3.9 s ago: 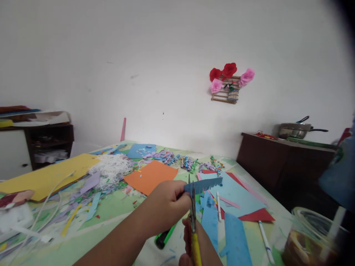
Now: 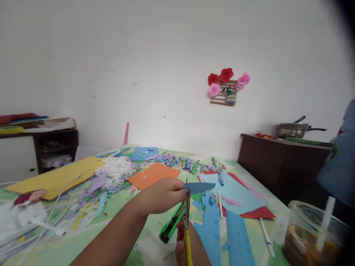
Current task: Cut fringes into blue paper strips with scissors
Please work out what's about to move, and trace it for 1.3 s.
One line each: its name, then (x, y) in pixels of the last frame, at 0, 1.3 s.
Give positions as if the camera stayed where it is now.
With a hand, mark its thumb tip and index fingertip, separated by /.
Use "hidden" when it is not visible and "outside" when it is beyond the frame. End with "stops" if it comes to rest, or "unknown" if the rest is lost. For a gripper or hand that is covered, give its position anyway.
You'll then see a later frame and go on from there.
left hand: (186, 192)/(179, 202) (194, 187)/(185, 199)

